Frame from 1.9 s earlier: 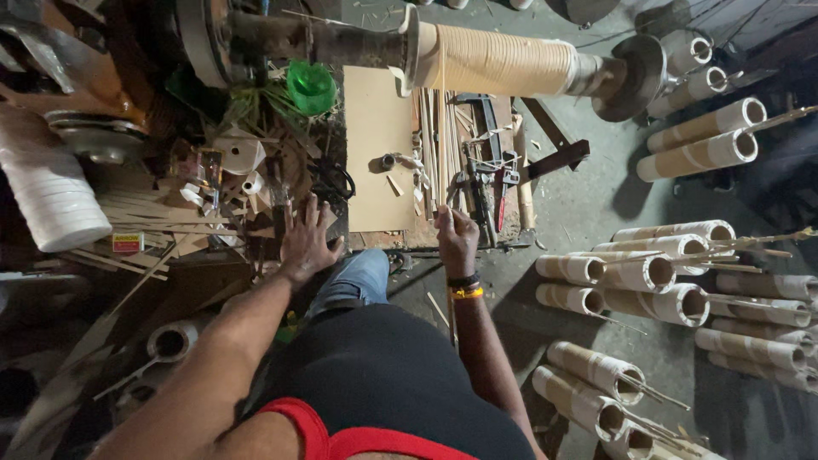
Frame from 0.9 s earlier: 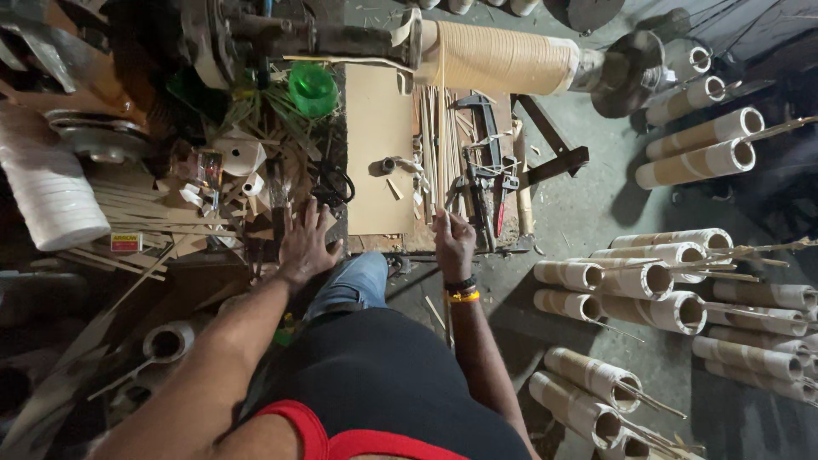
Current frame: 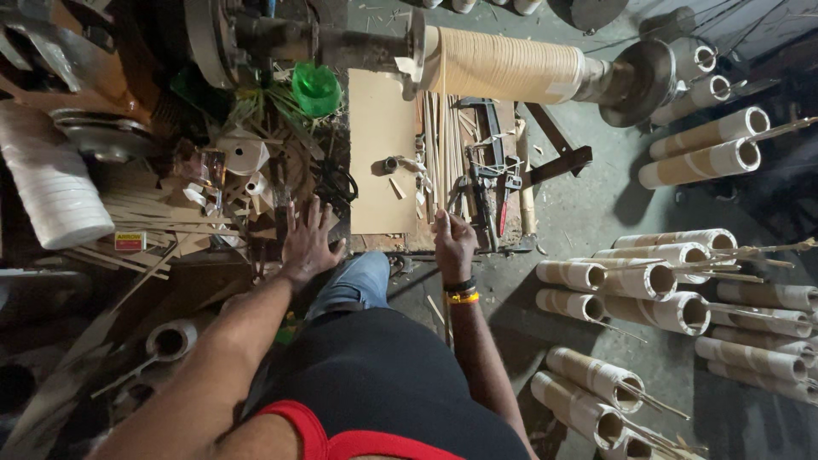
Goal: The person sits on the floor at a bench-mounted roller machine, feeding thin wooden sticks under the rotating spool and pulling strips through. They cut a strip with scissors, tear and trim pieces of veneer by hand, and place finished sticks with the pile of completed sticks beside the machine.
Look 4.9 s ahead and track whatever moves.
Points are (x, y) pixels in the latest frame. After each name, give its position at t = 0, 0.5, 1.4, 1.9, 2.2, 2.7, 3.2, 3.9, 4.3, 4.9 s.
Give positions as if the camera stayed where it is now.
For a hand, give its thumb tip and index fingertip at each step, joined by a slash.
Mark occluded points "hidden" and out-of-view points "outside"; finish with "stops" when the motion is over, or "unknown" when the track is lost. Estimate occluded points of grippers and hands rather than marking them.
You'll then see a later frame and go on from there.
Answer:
long thin tan strip: (444, 194) (443, 194) (442, 192) (445, 188) (446, 185) (441, 186) (440, 186) (439, 176) (437, 198) (432, 184)
left hand: (345, 240)/(326, 201) (345, 241)/(327, 202) (346, 241)/(328, 201) (347, 242)/(329, 202) (348, 241)/(331, 202) (346, 242)/(328, 201) (347, 241)/(328, 201) (344, 240)/(327, 200) (346, 247)/(328, 205) (344, 257)/(327, 220)
right hand: (442, 212)/(436, 231) (442, 211)/(435, 229) (440, 210)/(434, 224) (444, 202)/(438, 222) (447, 197)/(443, 218) (440, 196)/(435, 215) (439, 193)/(431, 208) (434, 156)/(427, 177) (438, 167)/(425, 186) (433, 207)/(421, 209)

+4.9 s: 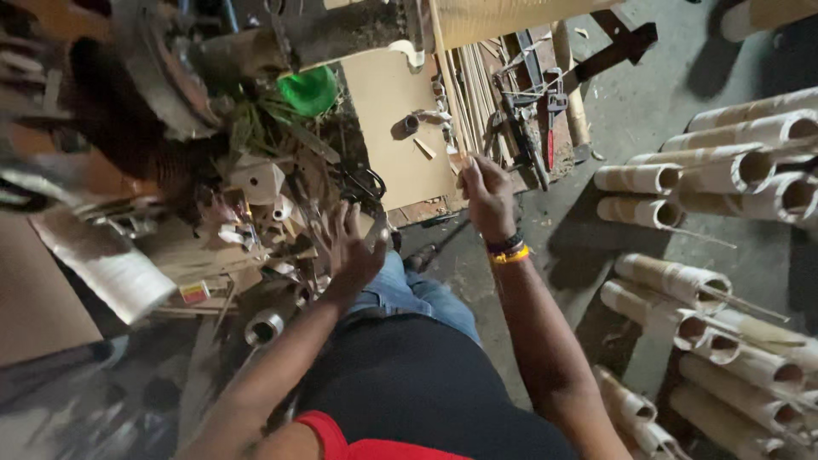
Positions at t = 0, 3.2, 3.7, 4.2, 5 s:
long thin tan strip: (460, 134) (428, 84) (431, 95) (442, 226) (394, 196)
metal hammer: (496, 143) (496, 143) (496, 143) (496, 143) (472, 153)
strip-wound cylindrical spool: (518, 15) hidden hidden hidden (477, 17)
right hand: (467, 161)/(453, 165) (429, 98)/(435, 106) (433, 114)/(428, 112) (461, 166)/(456, 166) (488, 160)/(506, 161)

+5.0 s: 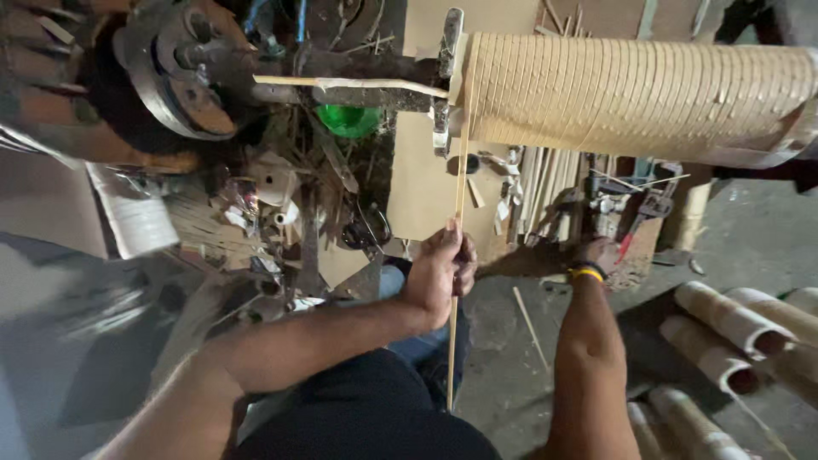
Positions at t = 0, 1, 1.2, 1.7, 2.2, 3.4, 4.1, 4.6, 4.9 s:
long thin tan strip: (459, 224) (548, 238) (551, 239) (538, 234) (528, 231) (470, 253) (456, 249) (409, 289) (409, 289)
metal hammer: (565, 220) (579, 112) (570, 139) (575, 174) (579, 181) (552, 239) (557, 231) (495, 254) (495, 254)
left hand: (451, 224)/(466, 254) (537, 214)/(548, 253) (547, 223)/(554, 256) (536, 214)/(537, 249) (530, 210)/(533, 242) (481, 223)/(484, 231) (464, 235)/(461, 235) (360, 236)/(366, 232) (264, 207)/(268, 191)
right hand: (586, 224)/(606, 232) (601, 163)/(614, 157) (606, 187)/(624, 171) (575, 210)/(588, 194) (573, 204)/(578, 194) (545, 265)/(553, 272) (546, 244)/(562, 243) (576, 260)/(577, 264) (624, 255)/(625, 258)

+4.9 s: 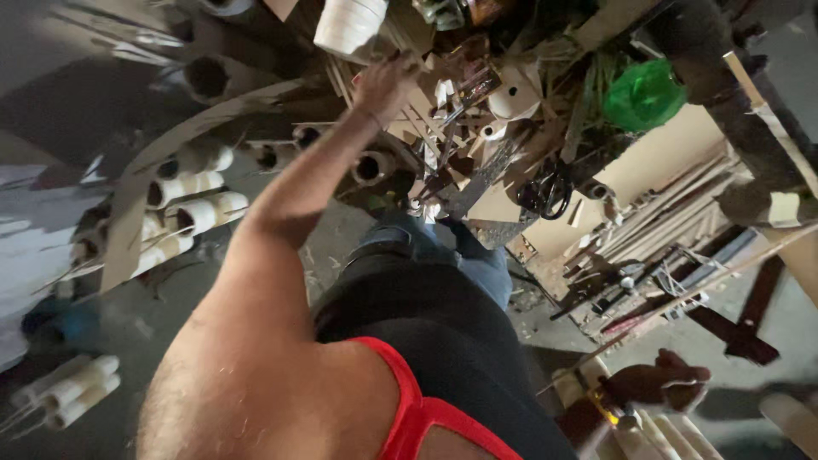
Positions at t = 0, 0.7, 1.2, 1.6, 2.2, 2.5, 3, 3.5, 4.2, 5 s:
short flat tan strip: hidden hidden hidden hidden hidden hidden (480, 106) (550, 168) (611, 235) (691, 269)
left hand: (409, 78)/(428, 68) (431, 85)/(423, 88) (426, 82)/(439, 72) (437, 102)/(445, 91) (425, 83)/(433, 82) (424, 70)/(443, 68) (536, 179)/(549, 164) (603, 233)/(620, 221) (592, 173)/(595, 175) (679, 271)/(685, 268)
right hand: (681, 343)/(667, 341) (699, 363)/(680, 358) (689, 366)/(667, 361) (688, 370)/(663, 363) (685, 367)/(654, 358) (672, 365)/(639, 359) (626, 301)/(629, 288) (612, 241)/(634, 225) (676, 279)/(684, 260) (731, 272)/(736, 271)

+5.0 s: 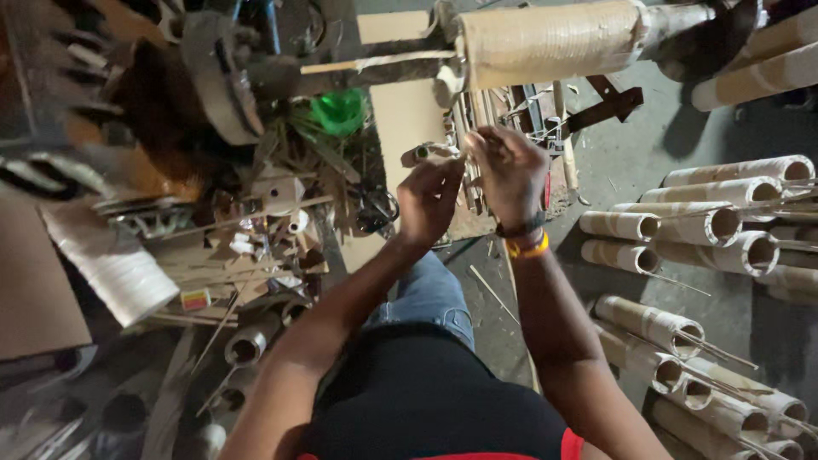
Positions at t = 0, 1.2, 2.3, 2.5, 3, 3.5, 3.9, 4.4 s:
short flat tan strip: (460, 160) (441, 172) (444, 170) (446, 169) (452, 169) (461, 177) (435, 82) (427, 30)
left hand: (458, 168)/(458, 163) (428, 166)/(447, 171) (434, 181)/(453, 187) (439, 186)/(456, 193) (448, 200)/(458, 205) (433, 207)/(449, 206) (413, 97)/(421, 95) (419, 18)/(419, 17)
right hand: (473, 137)/(478, 131) (444, 115)/(444, 99) (450, 128)/(449, 111) (453, 130)/(451, 113) (460, 136)/(458, 124) (465, 132)/(463, 121) (465, 129)/(464, 115) (459, 133)/(454, 14)

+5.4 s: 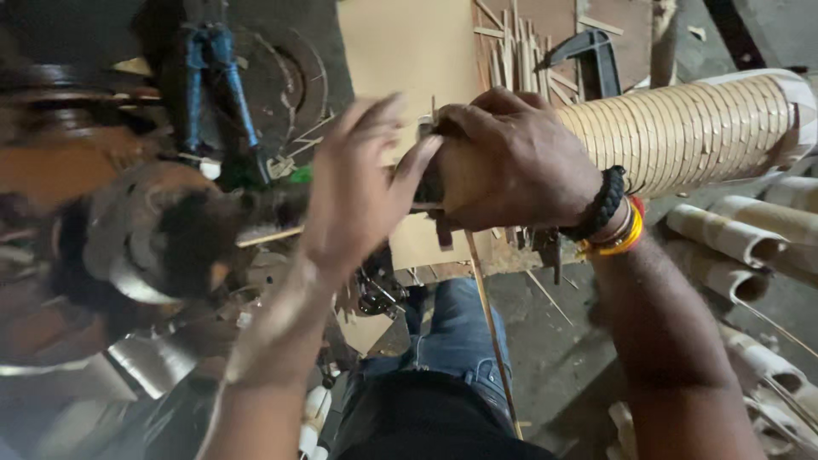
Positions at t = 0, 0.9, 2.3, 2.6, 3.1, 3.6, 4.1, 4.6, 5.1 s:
short flat tan strip: (433, 125) (421, 227) (234, 301) (239, 357) (209, 374) (202, 349) (222, 361) (225, 357) (284, 258)
large black-handled scissors: hidden hidden hidden (287, 346) (353, 228) (352, 359) (335, 379) (361, 344) (359, 247)
left hand: (424, 153)/(402, 126) (418, 224)/(420, 203) (374, 323)/(359, 306) (277, 335)/(270, 330) (231, 361)/(217, 357) (231, 326)/(219, 322) (285, 337)/(279, 334) (299, 332)/(291, 325) (384, 334)/(381, 328)
right hand: (450, 227)/(446, 110) (429, 218)/(422, 130) unknown

